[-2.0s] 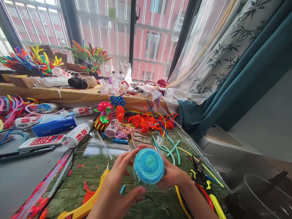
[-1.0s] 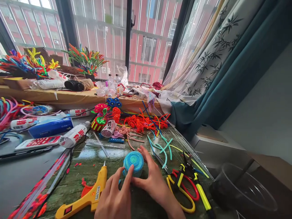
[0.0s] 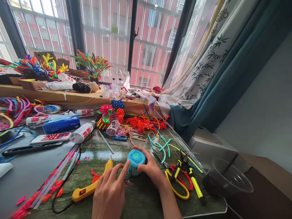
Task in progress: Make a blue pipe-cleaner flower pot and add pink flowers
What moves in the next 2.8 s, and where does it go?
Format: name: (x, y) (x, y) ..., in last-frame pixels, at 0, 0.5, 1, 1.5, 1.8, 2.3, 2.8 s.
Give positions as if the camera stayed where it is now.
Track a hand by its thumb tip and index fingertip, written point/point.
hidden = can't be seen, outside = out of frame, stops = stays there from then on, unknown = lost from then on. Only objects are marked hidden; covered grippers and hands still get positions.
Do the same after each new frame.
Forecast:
blue pipe-cleaner flower pot: (136, 162) (137, 162) (136, 162) (136, 163) (136, 163) (135, 168) (136, 168)
left hand: (119, 176)/(129, 161) (120, 179)/(133, 166) (120, 180)/(133, 167) (114, 186)/(122, 175) (117, 189)/(127, 176) (121, 186)/(131, 169) (122, 192)/(136, 174)
right hand: (138, 171)/(133, 150) (133, 176)/(135, 148) (127, 173)/(133, 153) (136, 173)/(137, 148) (135, 174)/(140, 149) (143, 179)/(136, 156) (144, 180)/(136, 157)

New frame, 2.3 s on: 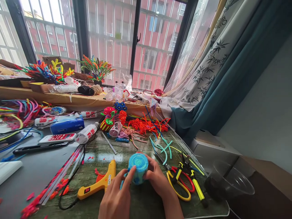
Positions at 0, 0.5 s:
left hand: (124, 185)/(134, 168) (125, 190)/(139, 174)

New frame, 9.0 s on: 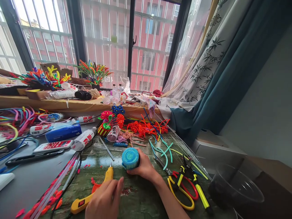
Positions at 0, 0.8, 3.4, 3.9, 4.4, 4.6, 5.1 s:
blue pipe-cleaner flower pot: (130, 159) (130, 162) (137, 155) (131, 159) stops
left hand: (122, 181)/(120, 191) (122, 168)/(134, 159) unknown
right hand: (128, 174)/(130, 152) (134, 171)/(128, 152) (134, 164)/(142, 147) (130, 168)/(137, 150) (128, 170)/(136, 150) (128, 169)/(136, 150) (131, 169)/(137, 150)

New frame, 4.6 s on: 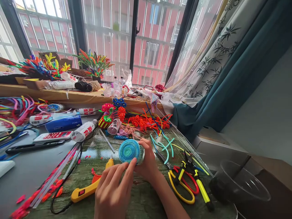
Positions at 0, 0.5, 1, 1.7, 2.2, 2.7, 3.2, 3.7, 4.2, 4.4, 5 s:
left hand: (130, 169)/(136, 159) (129, 168)/(126, 172) (129, 168)/(133, 169) (133, 163)/(130, 165) (131, 159)/(133, 159) (128, 159)/(127, 163) (131, 160)/(131, 162) (130, 161)/(130, 163) (131, 161)/(131, 163) (131, 163)/(131, 163) (131, 161)/(133, 159)
right hand: (128, 162)/(137, 143) (131, 161)/(138, 142) (131, 160)/(138, 142) (133, 159)/(138, 141) (133, 159)/(136, 142) (136, 158)/(138, 142) (133, 159)/(136, 143) stops

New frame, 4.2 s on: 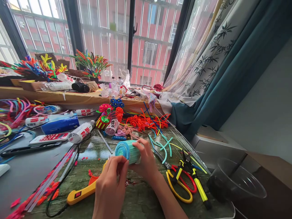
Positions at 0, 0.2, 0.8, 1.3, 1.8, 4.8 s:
blue pipe-cleaner flower pot: (127, 151) (128, 152) (129, 152) (128, 152) (129, 152) (140, 140)
right hand: (129, 161)/(132, 144) (130, 161)/(134, 143) (130, 159)/(134, 143) (130, 160)/(133, 144) (131, 158)/(135, 143) (149, 138)/(138, 139)

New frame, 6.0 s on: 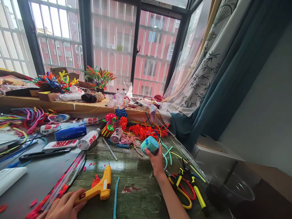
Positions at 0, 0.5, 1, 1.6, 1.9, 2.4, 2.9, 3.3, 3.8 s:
blue pipe-cleaner flower pot: (150, 146) (135, 159) stops
yellow hot glue gun: hidden hidden (98, 176) (103, 164) stops
bunch of pink pipe-cleaner flowers: (132, 140) (132, 140) (132, 140) (134, 140) (140, 133) (145, 131) (141, 139) (149, 132) (155, 126)
single pink pipe-cleaner flower: hidden hidden hidden (127, 139) (129, 137) (134, 133) (137, 132) (139, 131) (129, 129)
right hand: (146, 148)/(152, 142) (132, 172)/(136, 150) (140, 147)/(140, 144) (136, 146)/(137, 143) (139, 141)/(140, 139) (143, 135)/(142, 137) (142, 145)/(143, 145) (145, 139)/(146, 139) (152, 132)/(149, 134)

